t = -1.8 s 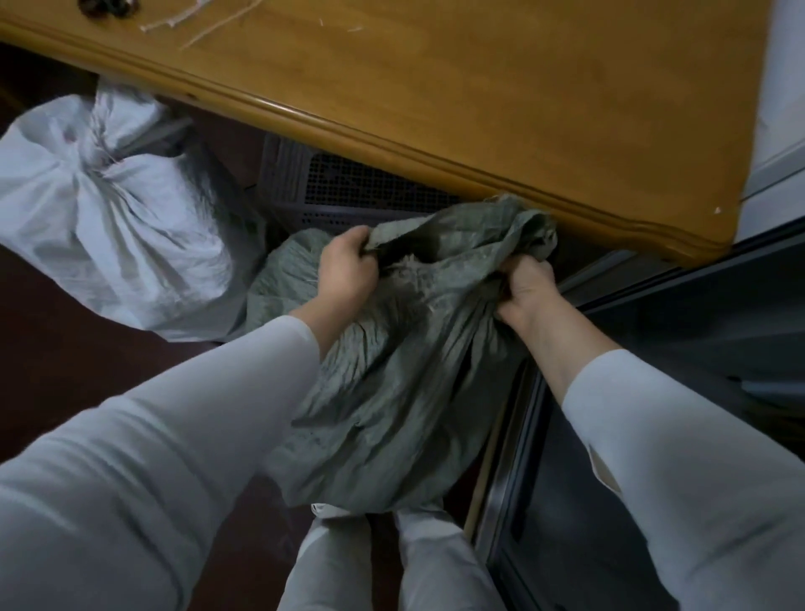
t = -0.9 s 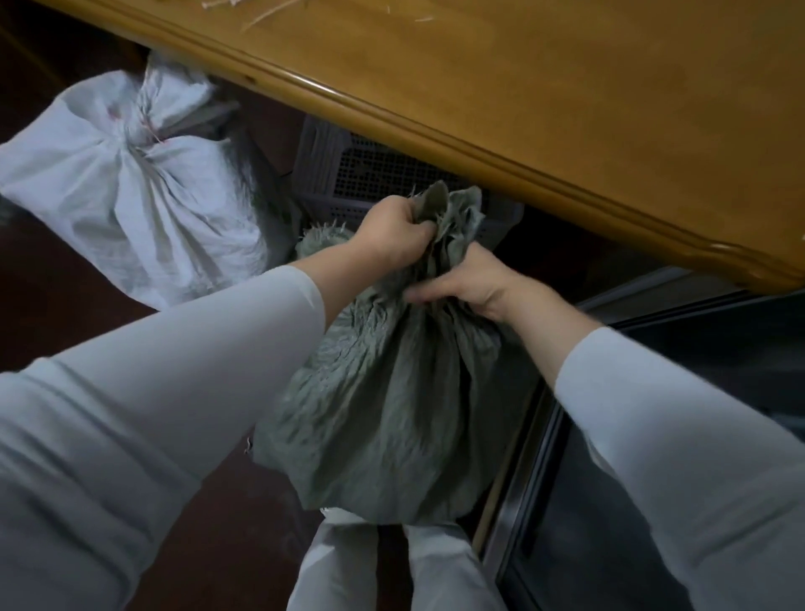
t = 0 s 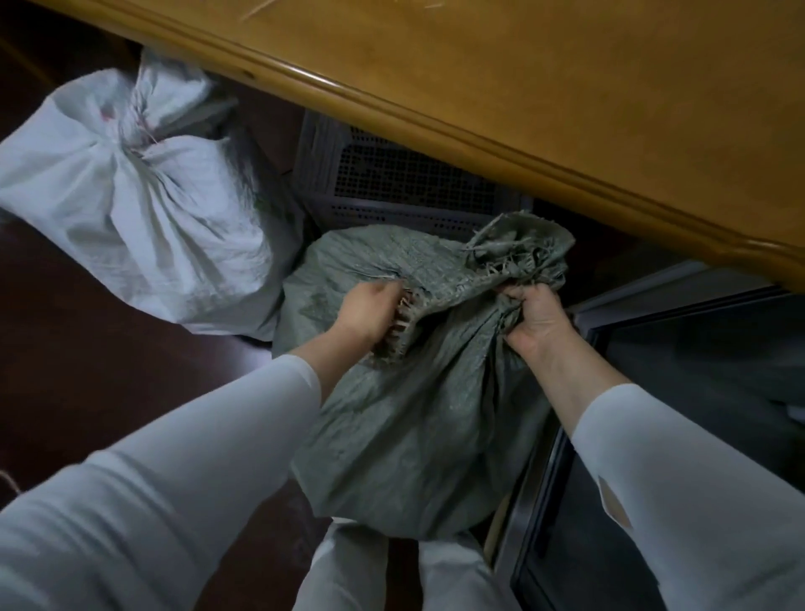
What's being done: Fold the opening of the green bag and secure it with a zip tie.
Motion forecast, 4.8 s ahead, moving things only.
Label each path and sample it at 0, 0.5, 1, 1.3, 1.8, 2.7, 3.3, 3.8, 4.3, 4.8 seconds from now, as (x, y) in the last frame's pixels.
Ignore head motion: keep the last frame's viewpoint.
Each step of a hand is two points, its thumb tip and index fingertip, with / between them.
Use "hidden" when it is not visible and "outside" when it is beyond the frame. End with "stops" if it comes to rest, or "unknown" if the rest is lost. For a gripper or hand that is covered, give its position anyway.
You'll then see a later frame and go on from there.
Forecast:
green woven bag: (421, 378) (424, 386) (403, 386) (415, 389) (394, 390) (396, 378) (394, 379) (383, 386) (371, 391) (401, 416)
left hand: (404, 286)/(409, 303) (418, 268)/(426, 267) (415, 254)/(394, 240) (402, 285)/(408, 256) (402, 221)/(405, 238) (372, 276)/(364, 269) (353, 242)/(342, 258) (381, 276)/(372, 269) (380, 233)/(397, 244) (456, 395)/(417, 263)
right hand: (494, 295)/(488, 269) (498, 295)/(493, 268) (473, 264)/(483, 259) (451, 250)/(477, 248) (391, 269)/(397, 241) (434, 270)/(444, 252) (441, 265)/(447, 243) (417, 242)/(442, 243) (376, 278)/(388, 254) (409, 260)/(421, 246)

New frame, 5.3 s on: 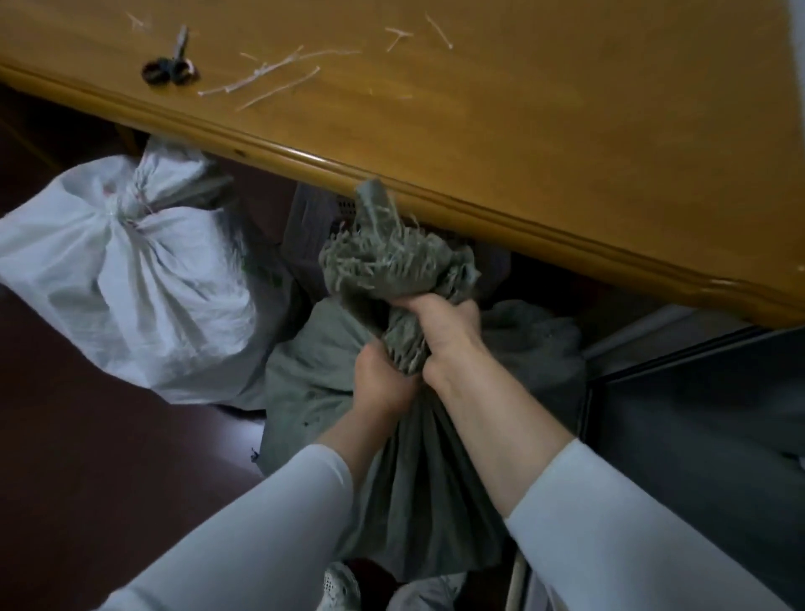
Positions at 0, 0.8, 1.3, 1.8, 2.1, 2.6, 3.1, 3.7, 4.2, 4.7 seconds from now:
green woven bag: (421, 416) (431, 415) (428, 417) (406, 393) (393, 404) (407, 392) (404, 382) (363, 351) (362, 352) (368, 356)
left hand: (440, 348)/(425, 337) (452, 336)/(442, 332) (451, 353)/(441, 317) (405, 316)/(406, 330) (393, 300)/(402, 313) (371, 282)/(375, 305) (364, 288)/(392, 305) (331, 271)/(360, 281) (349, 268)/(374, 273) (343, 276)/(365, 290)
right hand: (383, 284)/(421, 275) (465, 358)/(405, 330) (455, 348)/(459, 342) (475, 246)/(445, 275) (364, 387)/(412, 302) (378, 342)/(397, 300) (375, 321)/(377, 285) (267, 129)/(266, 117) (241, 152)/(261, 94) (303, 113)/(309, 126)

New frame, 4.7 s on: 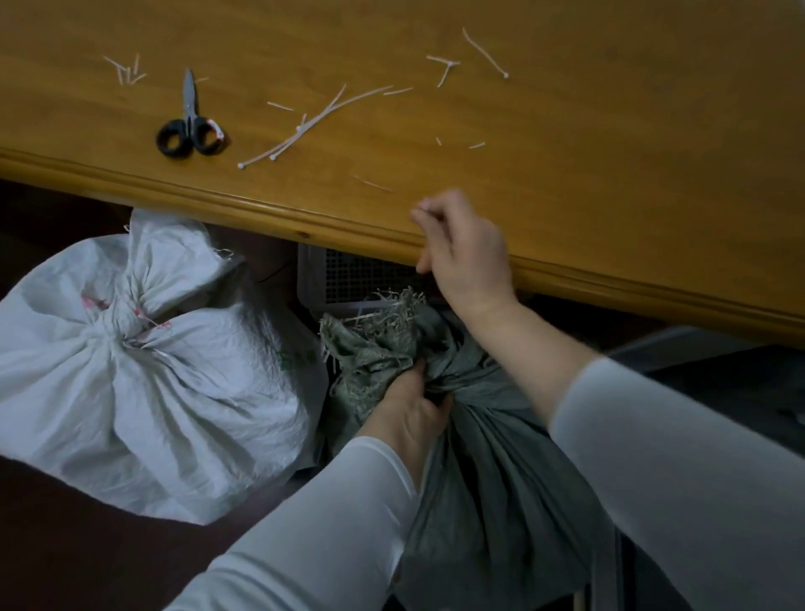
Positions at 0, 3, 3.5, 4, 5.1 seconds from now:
green woven bag: (478, 441) (497, 444) (491, 439) (479, 439) (466, 447)
left hand: (430, 353)/(449, 361) (494, 369)/(495, 346) (456, 370)/(471, 367) (479, 363)/(484, 378) (454, 404)/(451, 393)
right hand: (419, 207)/(417, 216) (528, 347)/(524, 364) (531, 363)/(517, 387) (479, 386)/(475, 377) (466, 394)/(466, 388)

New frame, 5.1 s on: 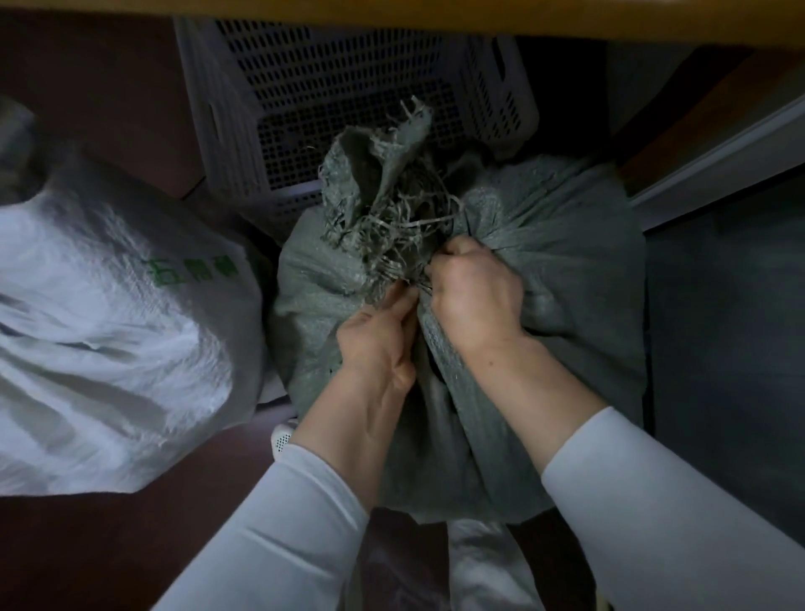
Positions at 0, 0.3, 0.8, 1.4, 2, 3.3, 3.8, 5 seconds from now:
green woven bag: (447, 346) (454, 343) (460, 329) (456, 343) (460, 341) (462, 319) (457, 320) (452, 323)
white zip tie: hidden hidden hidden hidden (429, 267) (441, 231) (423, 226) (427, 242)
left hand: (422, 292)/(417, 276) (406, 301)/(396, 300) (408, 263)/(393, 257) (446, 304)/(431, 298) (442, 287)/(433, 266) (433, 225)/(395, 205) (433, 220)/(387, 211) (422, 247)/(428, 232)
right hand: (438, 273)/(438, 266) (444, 268)/(439, 264) (447, 253)/(448, 260) (421, 249)/(429, 263) (432, 273)/(427, 271) (442, 238)/(443, 233) (418, 235)/(420, 234) (429, 250)/(425, 253)

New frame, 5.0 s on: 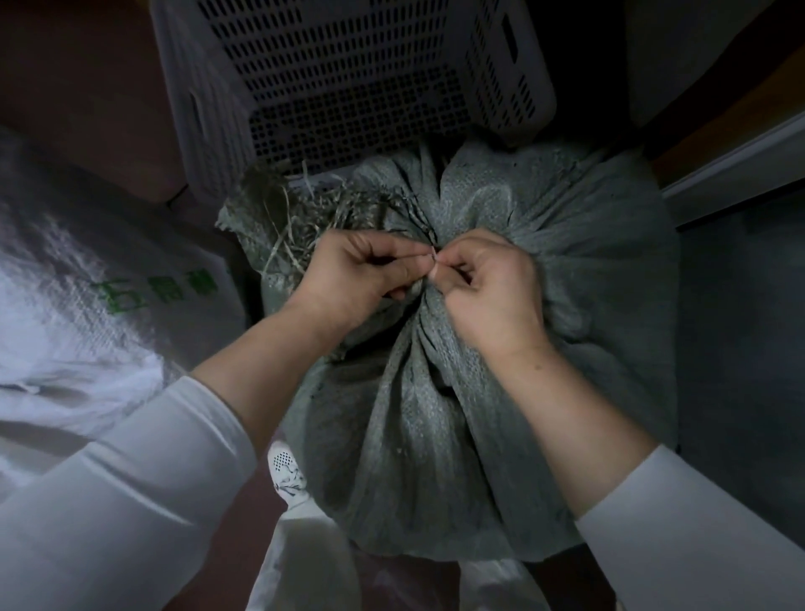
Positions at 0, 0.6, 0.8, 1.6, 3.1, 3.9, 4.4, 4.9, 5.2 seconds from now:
white zip tie: (434, 254) (413, 260) (415, 260) (423, 267) stops
left hand: (429, 262)/(434, 243) (403, 262)/(413, 260) (406, 263)/(412, 261) (417, 273)/(412, 275) (419, 274)/(415, 278) (417, 266)/(415, 268) (419, 266)/(414, 269) (421, 268)/(417, 270) (422, 270)/(418, 275)
right hand: (436, 264)/(431, 267) (422, 261)/(415, 251) (419, 264)/(415, 251) (429, 263)/(419, 267) (430, 266)/(421, 254) (420, 270)/(436, 277) (425, 273)/(433, 273) stops

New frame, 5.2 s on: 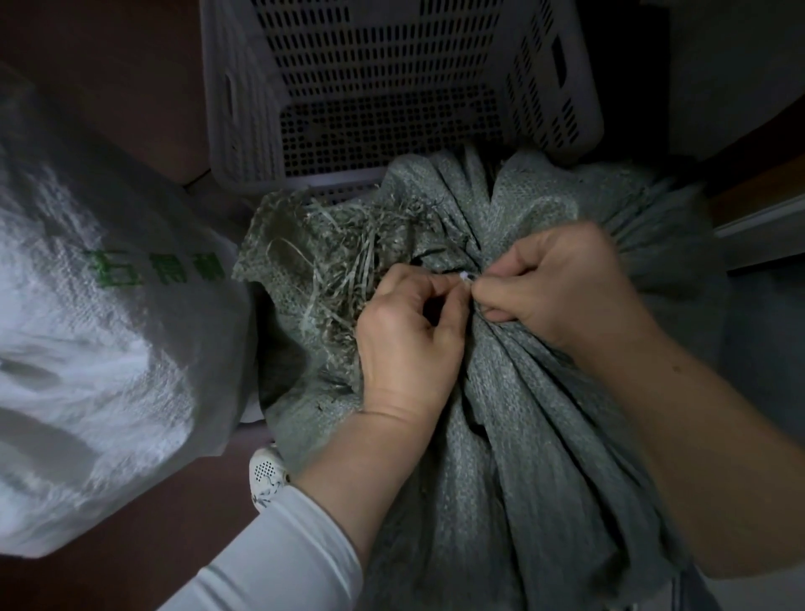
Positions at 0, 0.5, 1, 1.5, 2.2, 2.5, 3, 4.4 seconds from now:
white zip tie: (467, 277) (471, 282) (476, 285) (481, 292) (492, 296) (493, 304) (504, 315) hidden
left hand: (461, 282)/(455, 288) (467, 292)/(460, 291) (474, 292)/(466, 291) (479, 299)/(471, 298) (485, 306)/(474, 304) (487, 307)/(478, 305) (504, 313)/(501, 295) (499, 307)/(477, 315)
right hand: (466, 283)/(478, 291) (468, 285)/(475, 293) (480, 292)/(491, 249) (473, 277)/(476, 285) (486, 282)/(482, 273) (491, 286)/(504, 298) (507, 309)/(516, 328) (512, 302)/(514, 308)

